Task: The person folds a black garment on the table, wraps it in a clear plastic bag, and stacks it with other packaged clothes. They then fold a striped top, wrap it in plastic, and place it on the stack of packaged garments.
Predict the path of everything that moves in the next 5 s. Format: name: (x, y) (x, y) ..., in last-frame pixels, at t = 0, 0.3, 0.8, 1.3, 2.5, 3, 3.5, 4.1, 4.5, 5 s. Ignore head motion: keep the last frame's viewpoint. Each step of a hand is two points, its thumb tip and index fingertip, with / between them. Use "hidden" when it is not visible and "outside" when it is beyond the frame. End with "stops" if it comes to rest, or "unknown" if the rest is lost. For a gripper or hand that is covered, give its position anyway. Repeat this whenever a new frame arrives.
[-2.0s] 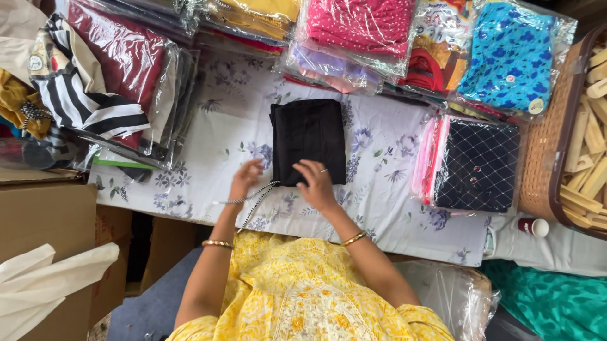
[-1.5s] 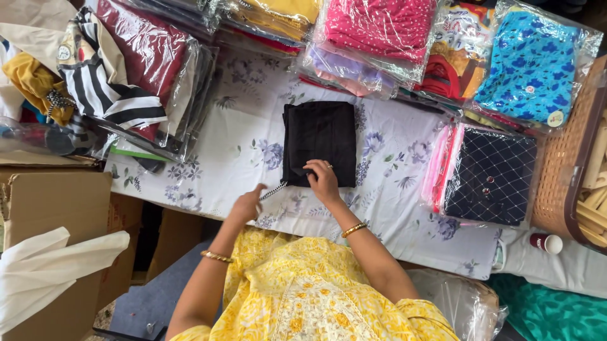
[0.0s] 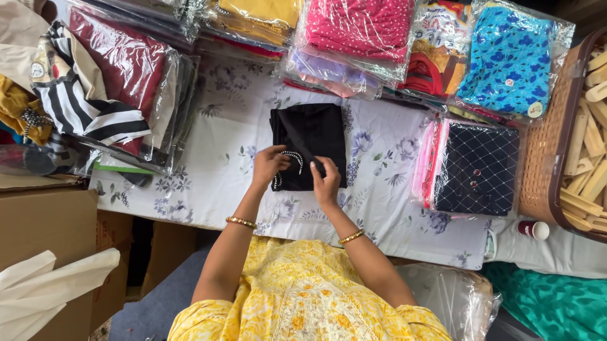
black folded garment: (308, 147) (307, 148) (307, 152) (310, 149) (360, 165) (347, 165) (338, 172) (329, 189) (334, 187) (316, 187)
clear plastic bag: hidden hidden hidden hidden (304, 177) (296, 169) (298, 159) (282, 141) (262, 136) (295, 154)
left hand: (280, 155)/(285, 147) (273, 165)/(266, 158) (290, 164)/(274, 152) (309, 161)/(312, 151) (290, 179)/(293, 165) (291, 191)/(290, 185) (296, 172)/(297, 170) (291, 163)/(295, 161) (292, 167)/(303, 162) (314, 179)/(324, 172)
right hand: (313, 161)/(315, 158) (286, 187)/(289, 172) (329, 168)/(342, 150) (310, 166)/(325, 146) (366, 190)/(382, 169) (356, 192)/(371, 169) (350, 199)/(364, 177) (347, 211)/(348, 191) (350, 203)/(350, 177) (326, 201)/(333, 181)

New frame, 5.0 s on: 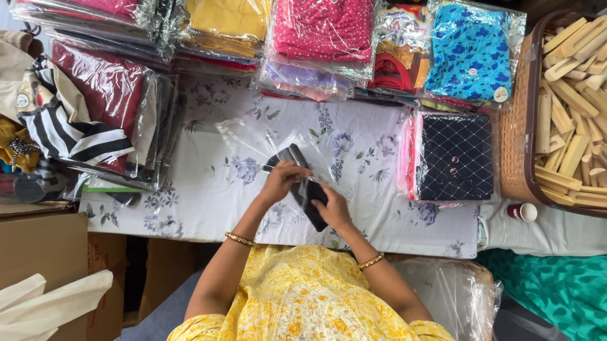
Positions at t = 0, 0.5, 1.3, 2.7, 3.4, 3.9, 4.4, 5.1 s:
black folded garment: (303, 187) (296, 158) stops
small black mobile phone: (125, 198) (125, 198) (118, 188) (88, 208) (100, 214) (98, 214) (96, 212) (102, 201)
left hand: (300, 179)/(309, 171) (169, 200)/(159, 194) (143, 191)/(107, 182) (113, 214)/(73, 210) (113, 217)/(93, 216) (117, 219)/(93, 218) (117, 219)/(93, 217) (125, 204)/(110, 197)
right hand: (315, 199)/(319, 179) (308, 193)/(317, 168) (308, 191)/(314, 168) (309, 188)/(315, 165) stops

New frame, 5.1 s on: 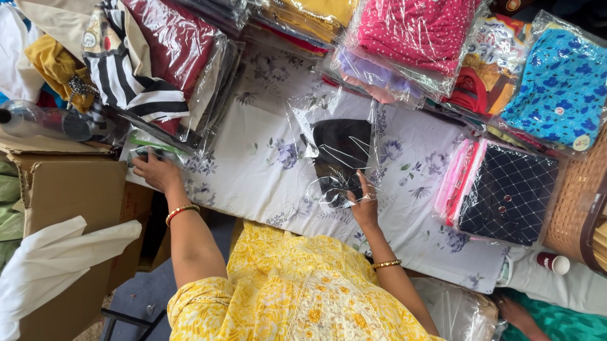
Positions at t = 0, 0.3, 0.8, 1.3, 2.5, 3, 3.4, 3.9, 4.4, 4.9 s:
black folded garment: (340, 159) (341, 158) (340, 158) (341, 159) (327, 156) (324, 153) (330, 148) (338, 149) (335, 154) (332, 149)
clear plastic bag: (335, 151) (335, 151) (336, 150) (337, 154) (324, 161) (327, 159) (334, 157) (337, 156) (334, 161) (332, 156)
left hand: (163, 160)/(151, 150) (161, 153)/(134, 144) (285, 168)/(275, 155) (328, 186)/(327, 171) (310, 227)/(330, 215) (313, 234)/(334, 222) (328, 221)/(338, 210) (326, 208)/(331, 188) (328, 170)/(326, 142) (303, 186)/(288, 168)
right hand: (347, 192)/(359, 170) (347, 193)/(360, 171) (340, 196)/(350, 177) (326, 195)/(326, 173) (317, 191)/(306, 168) (306, 185)/(306, 160) (311, 174)/(309, 160) (331, 189)/(339, 166) (341, 207)/(349, 185) (379, 191)/(388, 180)

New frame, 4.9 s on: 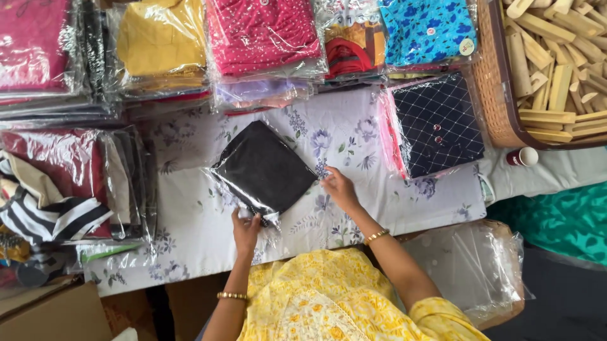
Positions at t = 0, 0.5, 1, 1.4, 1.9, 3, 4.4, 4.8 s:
black folded garment: (264, 170) (270, 171) (266, 174) (270, 174) (273, 176) (285, 185) stops
clear plastic bag: (267, 175) (272, 177) (268, 180) (271, 178) (273, 178) (285, 182) stops
left hand: (258, 216)/(238, 207) (246, 246)/(257, 226) (255, 247)/(257, 236) (250, 225)/(253, 224) (255, 232)/(255, 232) (240, 161)/(231, 161) (240, 189)/(258, 169) (248, 194)/(261, 176)
right hand: (325, 181)/(326, 167) (336, 205)/(325, 193) (317, 209)/(319, 208) (320, 197)/(321, 200) (319, 208)/(319, 204) (311, 141)/(317, 139) (324, 166)/(311, 154) (326, 177)/(312, 167)

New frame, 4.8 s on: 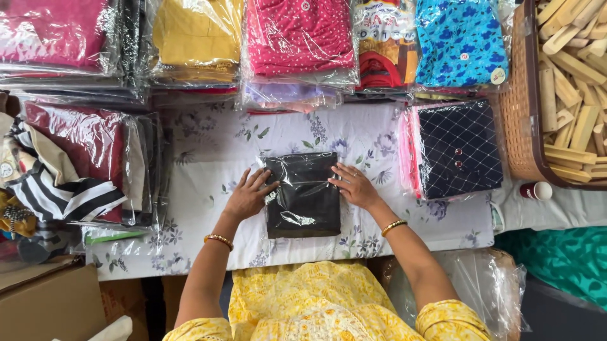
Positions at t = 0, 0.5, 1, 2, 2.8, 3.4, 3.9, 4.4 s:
black folded garment: (302, 195) (308, 171) (306, 171) (408, 162) (216, 155) (173, 19) (191, 18) (187, 34)
clear plastic bag: (302, 194) (308, 171) (305, 171) (409, 161) (216, 154) (173, 19) (191, 18) (187, 34)
left hand: (262, 199)/(277, 182) (273, 175)/(272, 176) (276, 194)/(262, 178) (365, 183)/(359, 163) (189, 185)/(167, 168) (140, 22)/(138, 6) (194, 44)/(190, 19) (169, 89)/(165, 66)
right hand: (340, 191)/(328, 179) (343, 168)/(343, 173) (338, 186)/(343, 170) (446, 189)/(456, 180) (268, 166)/(269, 153) (226, 42)/(227, 20) (202, 59)/(207, 32) (196, 74)/(200, 52)

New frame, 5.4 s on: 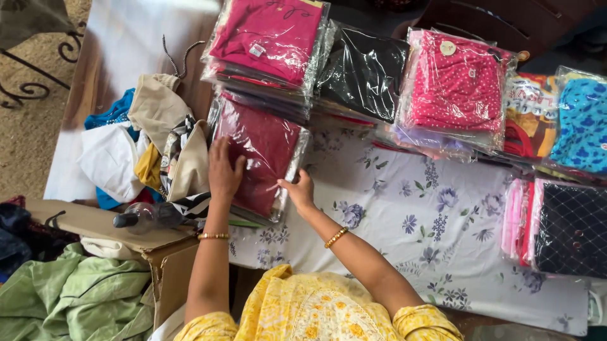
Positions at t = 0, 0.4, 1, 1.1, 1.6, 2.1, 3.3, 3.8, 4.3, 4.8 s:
stack of bagged clothes with maroon top packet: (256, 156) (252, 160) (243, 159) (244, 159) (244, 161) (248, 163) (296, 188) (390, 44) (386, 35) (383, 50)
black and white striped top: (187, 169) (215, 142) stops
left hand: (240, 154)/(219, 135) (221, 151)/(208, 145) (213, 140)/(196, 140) (219, 139)/(196, 137) (222, 143)/(207, 143) (228, 145)/(210, 147) (261, 194)/(265, 185) (341, 36)/(334, 32) (360, 24)/(321, 2) (396, 23)/outside
right hand: (279, 181)/(290, 169) (263, 174)/(286, 157) (264, 176)/(284, 162) (266, 176)/(288, 163) (267, 178)/(277, 168) (277, 179)/(288, 169) (335, 191)/(331, 193) (440, 69)/(436, 73) (420, 60)/(423, 53) (380, 55)/(404, 18)

